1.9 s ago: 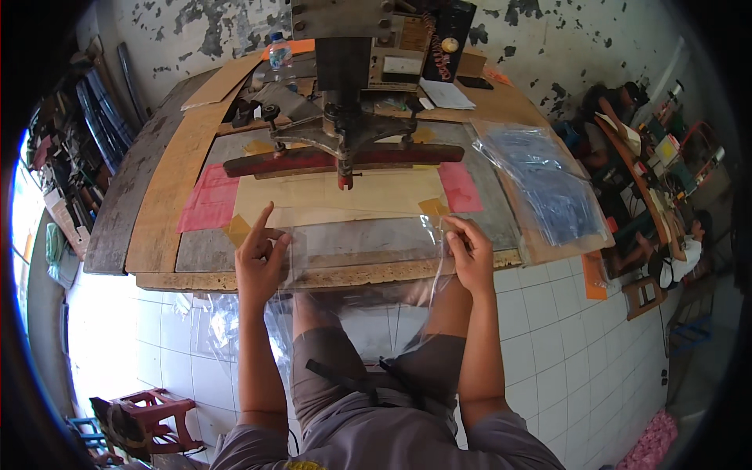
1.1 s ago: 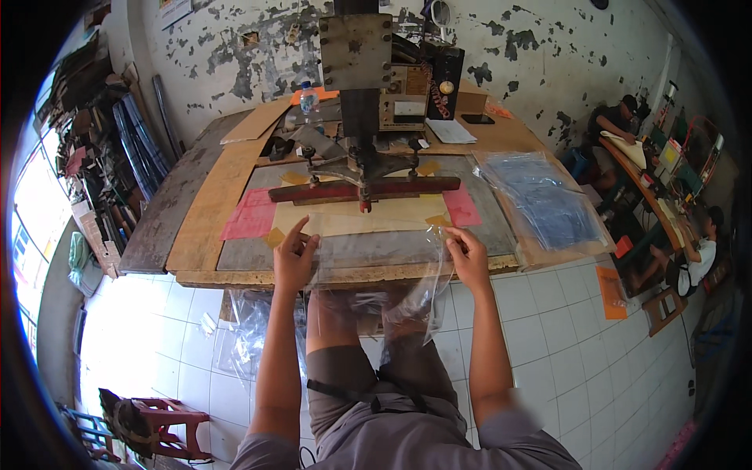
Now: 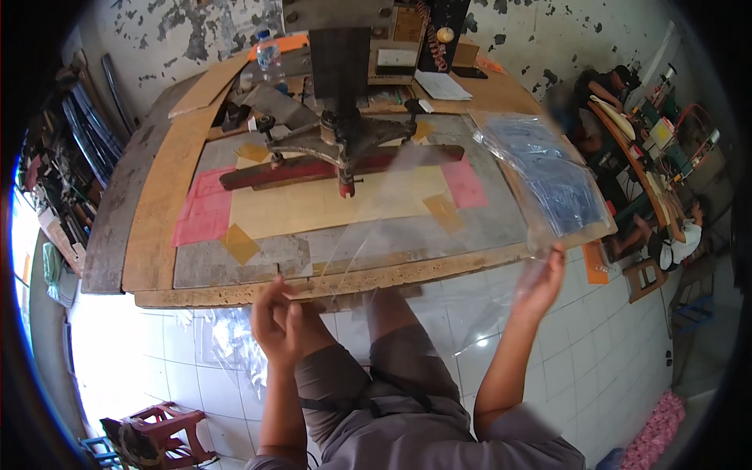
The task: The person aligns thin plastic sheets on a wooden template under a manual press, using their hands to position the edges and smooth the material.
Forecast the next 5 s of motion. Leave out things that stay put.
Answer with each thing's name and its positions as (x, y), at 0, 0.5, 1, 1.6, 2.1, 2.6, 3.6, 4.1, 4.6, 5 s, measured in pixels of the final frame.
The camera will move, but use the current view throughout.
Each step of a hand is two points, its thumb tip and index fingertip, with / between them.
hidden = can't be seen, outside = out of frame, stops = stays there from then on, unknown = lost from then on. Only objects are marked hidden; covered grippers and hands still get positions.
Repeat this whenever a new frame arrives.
clear plastic sheet: (423, 258) (474, 251) (461, 257) (455, 242) (456, 246) (456, 259) (442, 285) (444, 312) (437, 371) (433, 376)
left hand: (295, 300)/(281, 279) (418, 330)/(409, 292) (399, 320)/(393, 298) (399, 320)/(403, 305) (404, 331)/(407, 307) (417, 346)/(423, 309) (402, 369)/(411, 375) (365, 358)/(387, 382) (419, 459)/(433, 461) outside/(473, 464)
right hand: (560, 252)/(557, 241) (569, 264)/(576, 255) (520, 260)/(543, 235) (472, 251)/(480, 223) (467, 257)/(476, 230) (452, 308)/(457, 279) (433, 362)/(452, 349) (479, 361)/(492, 367) (525, 431)/(532, 421) (546, 433)/(547, 425)

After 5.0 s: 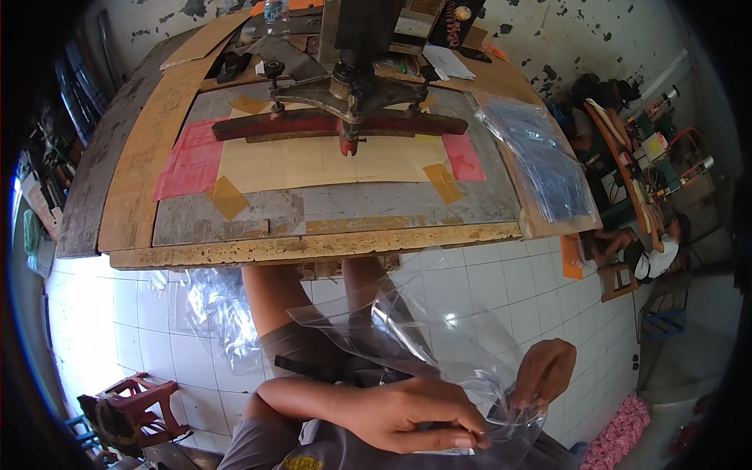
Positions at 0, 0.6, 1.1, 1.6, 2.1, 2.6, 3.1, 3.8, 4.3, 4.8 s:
clear plastic sheet: (429, 347) (453, 342) (426, 321) (423, 305) (421, 295) (420, 302) (420, 309) (394, 301) (379, 279) (380, 278)
left hand: (463, 444)/(481, 437) (461, 351)/(468, 346) (435, 306)/(443, 299) (429, 309)/(442, 292) (430, 302)/(433, 288) (389, 318)/(371, 273) (348, 289)/(337, 268) (305, 225)/(297, 192) (293, 221)/(286, 192) (291, 219)/(284, 191)
right hand: (536, 408)/(537, 401) (515, 317)/(522, 317) (495, 313)/(493, 286) (443, 304)/(446, 281) (443, 296)/(445, 278) (505, 266)/(505, 260) (541, 254)/(534, 254) (483, 204)/(478, 206) (457, 194)/(453, 197) (458, 195)/(456, 198)

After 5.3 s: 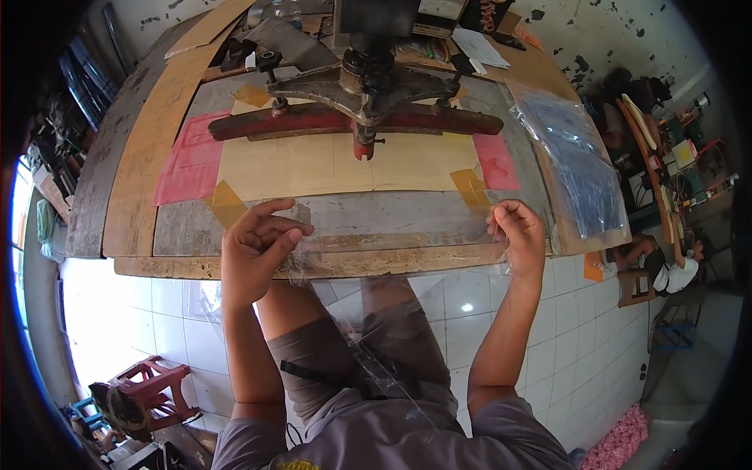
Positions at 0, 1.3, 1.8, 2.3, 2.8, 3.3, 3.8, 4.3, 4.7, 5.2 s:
clear plastic sheet: (394, 300) (398, 304) (396, 307) (395, 307) (371, 352) (382, 371) (385, 307) (388, 300) (390, 306) (387, 312)
left hand: (296, 233)/(290, 204) (299, 240)/(298, 210) (298, 238)/(298, 209) (296, 228)/(288, 198) (328, 243)/(322, 211) (410, 300)/(417, 260) (351, 220)/(355, 198) (348, 224)/(353, 206) (353, 236)/(362, 223) (361, 252)/(356, 232)
right hand: (497, 207)/(493, 210) (499, 208)/(497, 209) (500, 208)/(497, 209) (499, 210)/(496, 206) (486, 354)/(474, 324) (436, 338)/(429, 269) (415, 206)/(407, 191) (409, 219)/(402, 204) (410, 217)/(404, 211) (408, 236)/(399, 219)

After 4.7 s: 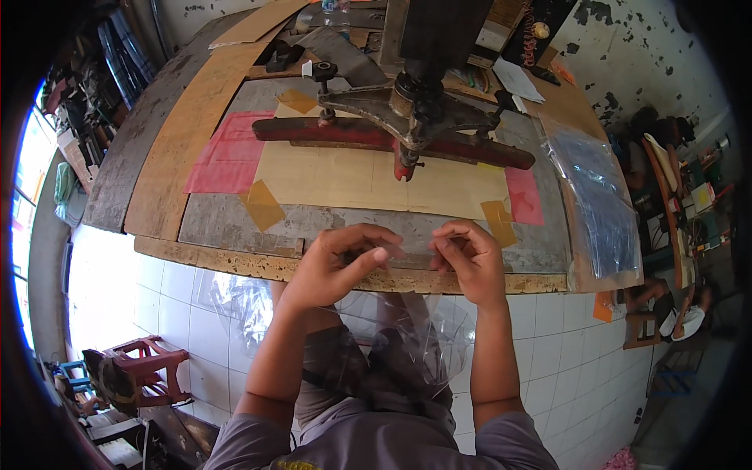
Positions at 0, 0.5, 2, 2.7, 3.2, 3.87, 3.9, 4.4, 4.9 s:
clear plastic sheet: (411, 323) (407, 328) (408, 332) (429, 339) (463, 354) (441, 405) (439, 410) (394, 375) (399, 337)
left hand: (386, 252)/(395, 241) (390, 268)/(388, 248) (393, 269)/(391, 258) (445, 338)/(444, 298) (434, 388)/(449, 364) (431, 422)/(421, 363) (446, 433)/(434, 370) (378, 325)/(391, 297) (318, 198)/(330, 187)
right hand: (440, 240)/(435, 234) (437, 258)/(431, 242) (430, 253)/(430, 242) (495, 266)/(503, 259) (689, 358)/(693, 352) (692, 293)/(712, 245) (686, 260)/(703, 200) (564, 124)/(562, 113) (461, 192)/(463, 185)

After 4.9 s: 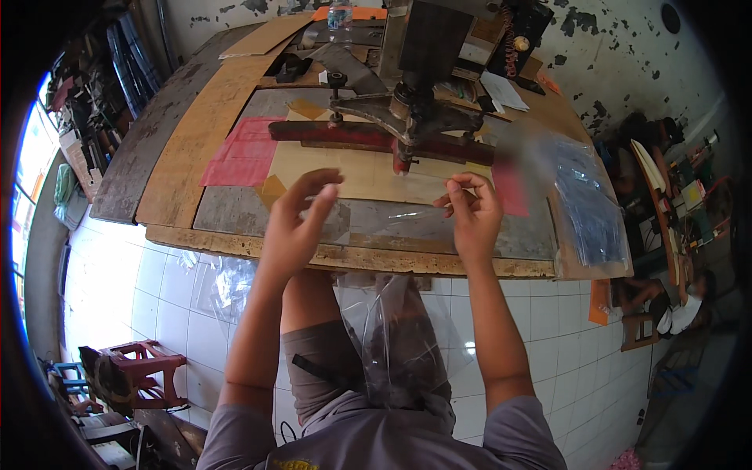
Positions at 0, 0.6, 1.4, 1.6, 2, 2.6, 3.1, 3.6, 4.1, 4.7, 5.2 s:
clear plastic sheet: (399, 311) (395, 302) (394, 304) (393, 304) (393, 305) (392, 305) (393, 305) (394, 305) (392, 304) (397, 295) (399, 292)
left hand: (331, 183)/(339, 178) (389, 205)/(387, 208) (389, 206)/(389, 209) (387, 207)/(389, 209) (388, 209)/(388, 209) (387, 210)/(387, 210) (390, 206)/(388, 215) (389, 204)/(388, 210) (383, 194)/(371, 194) (377, 194)/(384, 184) (369, 204)/(388, 184)
right hand: (451, 183)/(452, 179) (429, 204)/(431, 197) (426, 209)/(421, 210) (427, 209)/(422, 210) (428, 209)/(422, 211) (430, 207)/(424, 209) (431, 208)/(425, 213) (434, 207)/(424, 214) (424, 199)/(425, 199) (417, 196)/(410, 189) (411, 208)/(403, 185)

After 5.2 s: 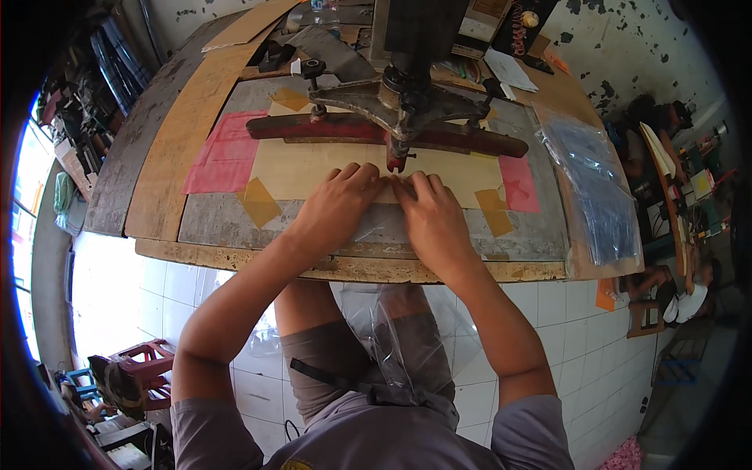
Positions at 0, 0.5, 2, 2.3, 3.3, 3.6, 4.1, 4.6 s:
left hand: (362, 203)/(383, 180) (346, 211)/(365, 180) (388, 236)/(388, 189) unknown
right hand: (410, 206)/(399, 180) (401, 216)/(406, 182) (400, 228)/(404, 185) (399, 230)/(402, 186) (401, 228)/(399, 186) (413, 228)/(411, 192) (415, 227)/(418, 190) (412, 229)/(418, 191)

